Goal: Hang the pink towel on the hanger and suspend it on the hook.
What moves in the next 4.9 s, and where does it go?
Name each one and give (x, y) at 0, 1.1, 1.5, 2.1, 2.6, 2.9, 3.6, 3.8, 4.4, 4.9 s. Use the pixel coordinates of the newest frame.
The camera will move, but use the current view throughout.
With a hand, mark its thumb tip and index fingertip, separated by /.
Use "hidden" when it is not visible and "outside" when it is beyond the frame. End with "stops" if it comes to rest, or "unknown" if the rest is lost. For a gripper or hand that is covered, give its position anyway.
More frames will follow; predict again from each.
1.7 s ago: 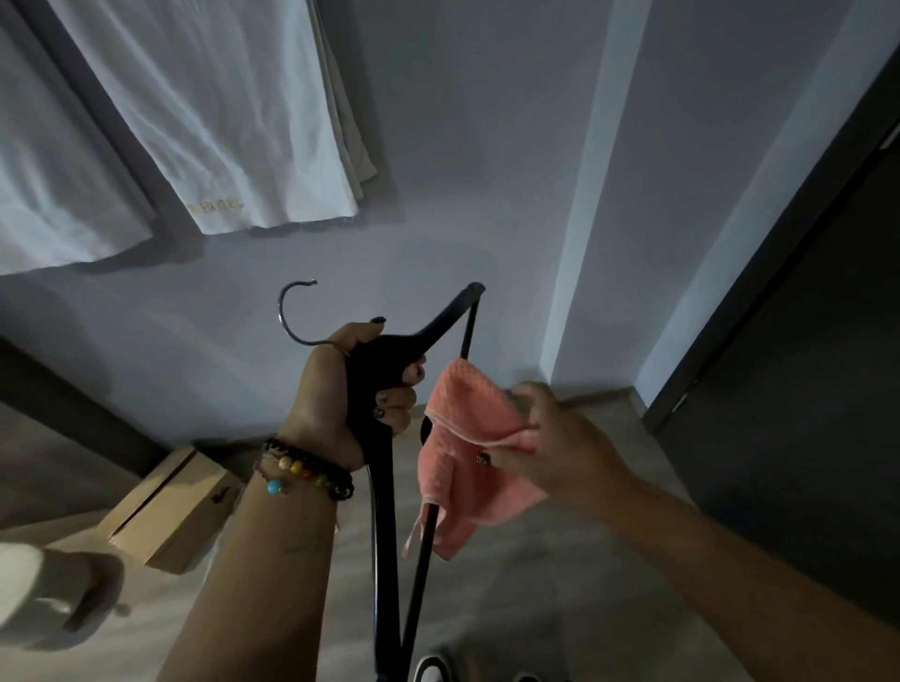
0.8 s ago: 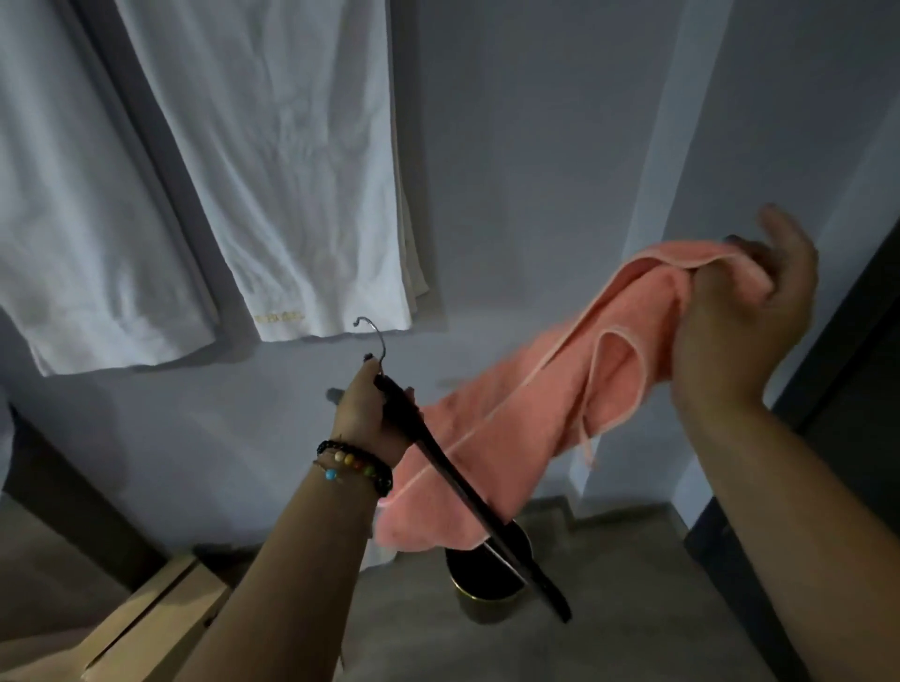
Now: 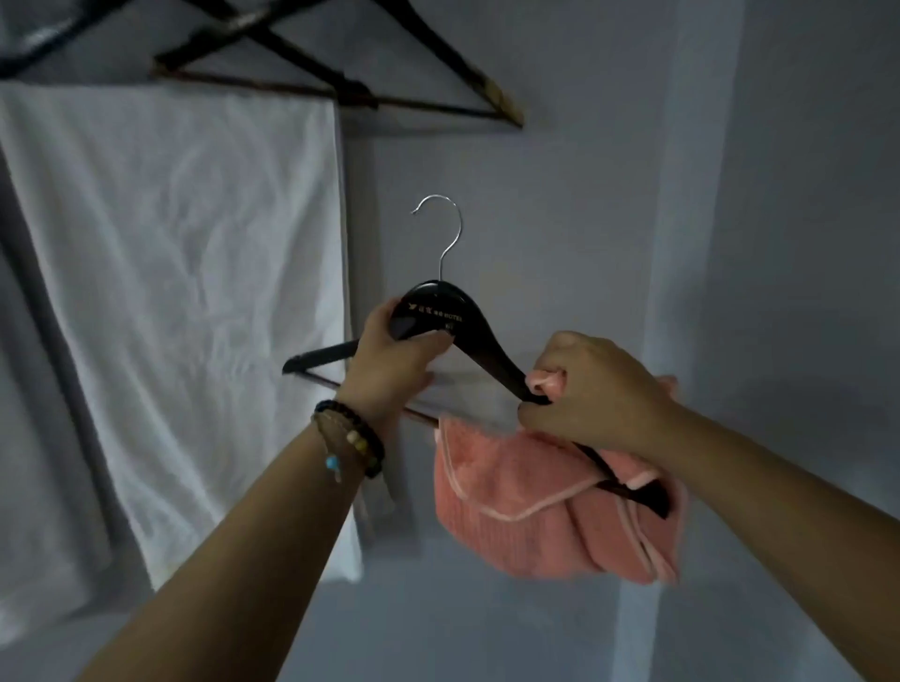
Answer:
pink towel: (548, 503) (596, 194) (605, 192) (700, 244) (853, 404) (734, 482) outside outside outside outside
black wooden hanger: (450, 345) outside (513, 10) (695, 86) stops
left hand: (450, 335)/(433, 314) outside (431, 27)/outside (622, 208)/(597, 169) (753, 327)/(764, 310) (640, 369)/(633, 390) outside/(624, 649) outside outside outside
right hand: (520, 413)/(542, 407) (576, 54)/(583, 61) (619, 33)/(629, 60) (832, 87)/(827, 116) (741, 253)/(766, 262) (756, 406)/(794, 389) outside/(636, 666) outside outside outside

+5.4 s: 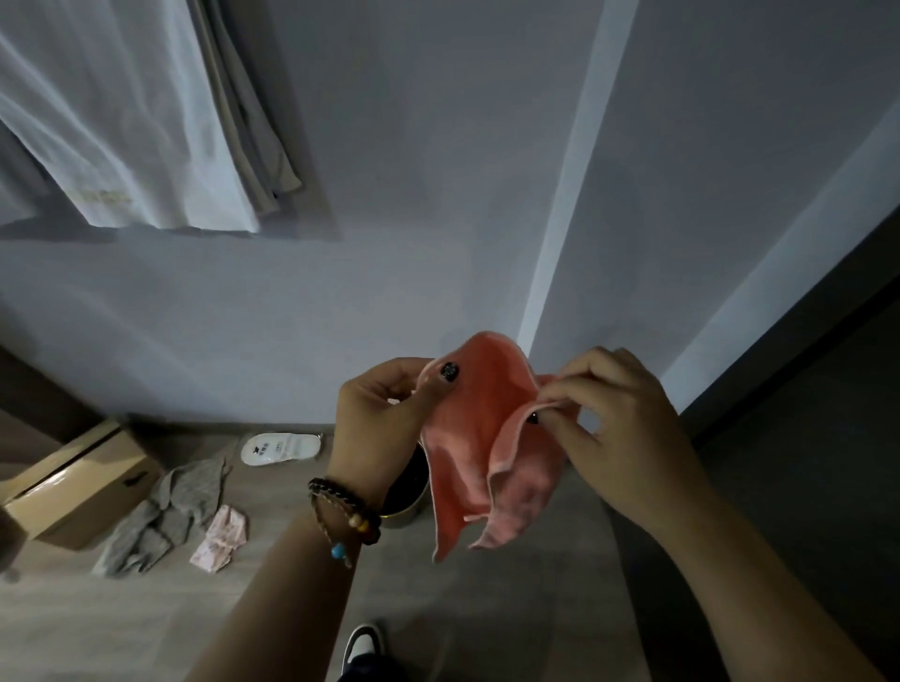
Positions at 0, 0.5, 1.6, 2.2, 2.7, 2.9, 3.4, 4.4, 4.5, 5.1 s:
pink towel: (485, 443) (503, 458) (439, 340) (399, 186) outside outside outside outside outside outside
left hand: (449, 374)/(457, 372) (472, 363)/(496, 371) (379, 255)/(387, 255) outside outside outside outside outside outside outside
right hand: (532, 411)/(537, 404) (507, 368)/(513, 374) (502, 253)/(521, 222) outside outside outside outside outside outside outside

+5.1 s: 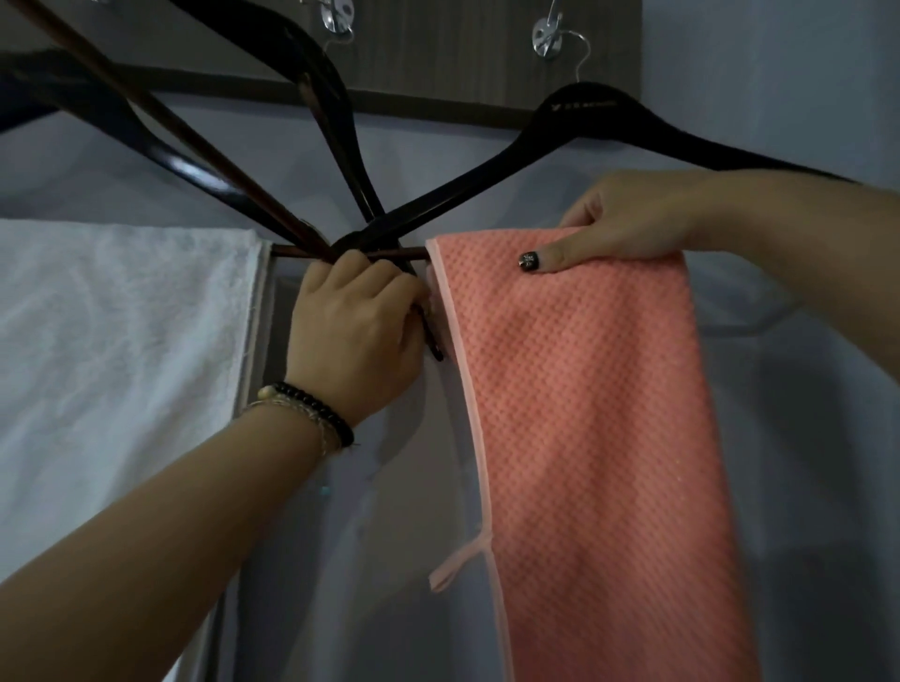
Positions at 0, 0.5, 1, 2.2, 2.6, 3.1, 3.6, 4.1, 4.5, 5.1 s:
pink towel: (598, 450) (545, 446) (503, 472) (475, 515) (483, 541) (479, 516) (485, 495) (483, 493) (473, 488) (479, 480)
left hand: (409, 305)/(410, 304) (458, 283)/(461, 281) (446, 334)/(447, 354) (414, 447)/(421, 437) (417, 526)/(415, 512) outside outside (415, 676)/outside (352, 634)/(435, 664) outside
right hand: (521, 263)/(543, 285) (546, 215)/(564, 258) (589, 388)/(585, 365) (560, 448)/(557, 450) (573, 520)/(569, 503) outside outside outside outside outside

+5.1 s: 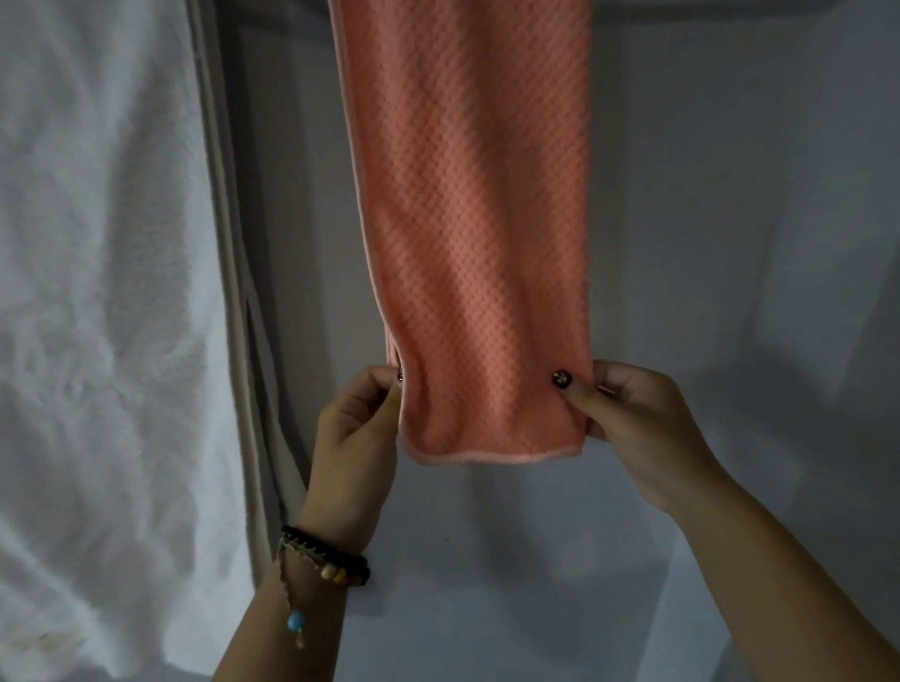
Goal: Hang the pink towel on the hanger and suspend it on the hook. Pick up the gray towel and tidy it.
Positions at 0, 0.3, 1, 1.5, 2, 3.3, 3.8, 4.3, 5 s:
pink towel: (475, 225) (460, 230) (465, 231) (470, 246) (471, 330) hidden hidden hidden hidden
left hand: (407, 377)/(429, 395) (371, 392)/(403, 406) (400, 419)/(417, 440) (441, 421)/(418, 412) (436, 544)/(395, 503) outside outside outside outside
right hand: (561, 378)/(547, 383) (556, 386)/(530, 393) (542, 378)/(536, 380) (560, 370)/(551, 399) (507, 520)/(501, 481) outside outside outside outside

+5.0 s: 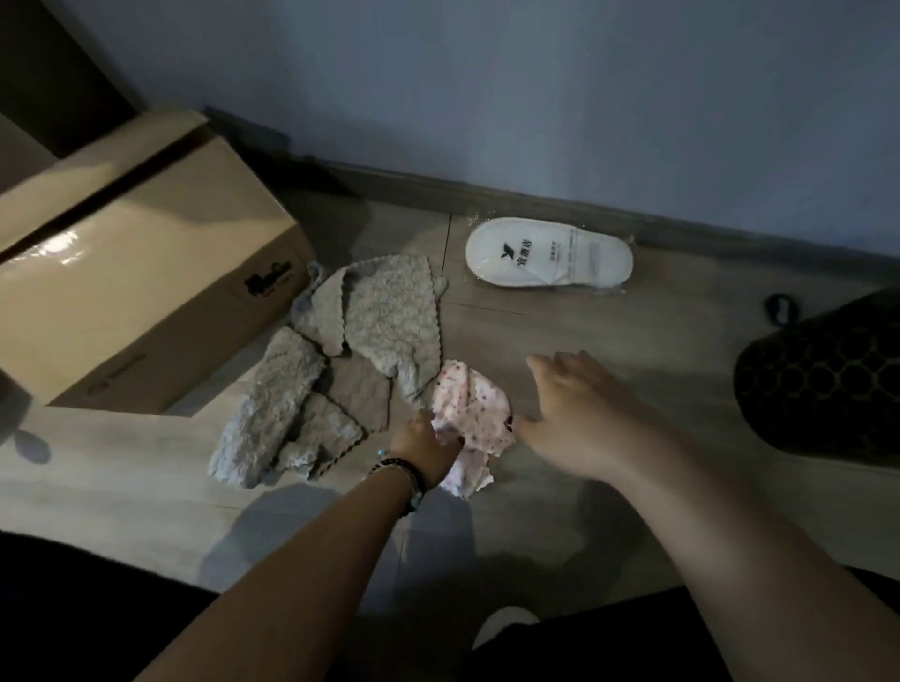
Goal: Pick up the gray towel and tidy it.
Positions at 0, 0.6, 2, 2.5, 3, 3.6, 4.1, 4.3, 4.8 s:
gray fluffy towel: (267, 408) (267, 408) (281, 393) (80, 259) hidden hidden hidden hidden hidden
pale pink dotted cloth: (471, 422) (434, 401) (467, 380) (412, 284) hidden hidden hidden hidden hidden
left hand: (457, 435)/(429, 415) (431, 380)/(411, 397) (274, 391)/(258, 399) outside unknown
right hand: (507, 410)/(525, 363) (488, 386)/(498, 334) (479, 261)/(474, 268) (371, 207)/(381, 129) unknown

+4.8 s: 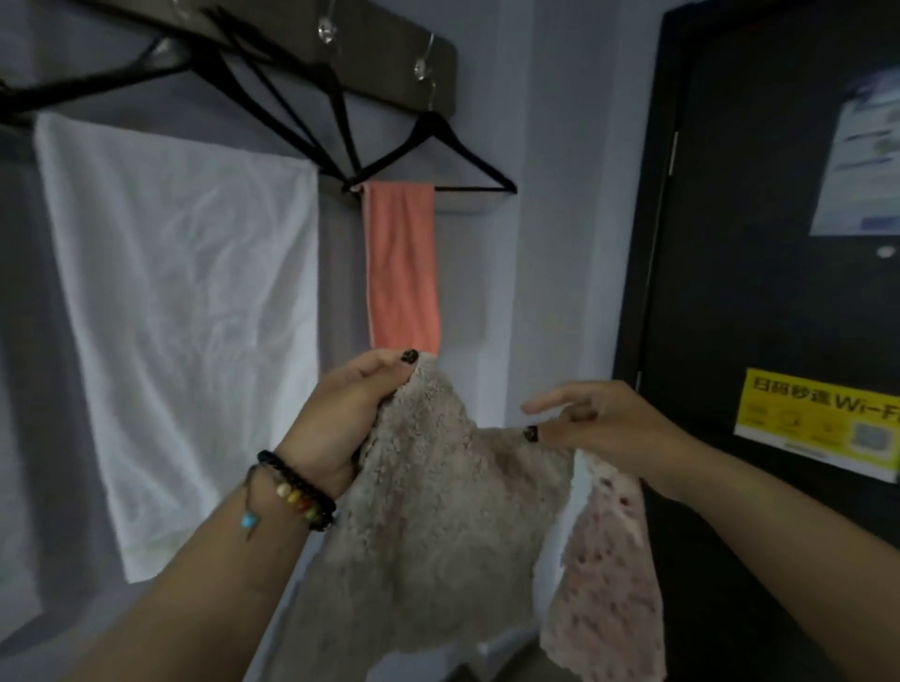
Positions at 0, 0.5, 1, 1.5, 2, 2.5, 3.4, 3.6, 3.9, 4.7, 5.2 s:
gray fluffy towel: (429, 527) (558, 454) (539, 375) (537, 372) (534, 338) (519, 342) (528, 343) (528, 345) (504, 350) (492, 345) (497, 345)
pale pink dotted cloth: (605, 577) (677, 517) (618, 393) (581, 374) (569, 348) (568, 346) (559, 340) (560, 345) (563, 352) (544, 362) (542, 339)
left hand: (409, 369)/(428, 370) (537, 346)/(537, 337) (479, 342)/(480, 340) (501, 325)/(499, 328) (511, 316)/(507, 306) (498, 301)/(496, 299) (511, 294)/(514, 291) (508, 295)/(511, 294) (485, 288)/(492, 285) (472, 284)/(481, 283) (448, 288)/(453, 286)
right hand: (528, 434)/(520, 409) (595, 424)/(591, 438) (585, 333)/(577, 324) (556, 310)/(553, 313) (540, 301)/(530, 300) (524, 304)/(533, 304) (515, 299)/(526, 296) (516, 307)/(517, 305) (522, 324)/(529, 326) (498, 330)/(486, 310) (498, 303)/(517, 310)

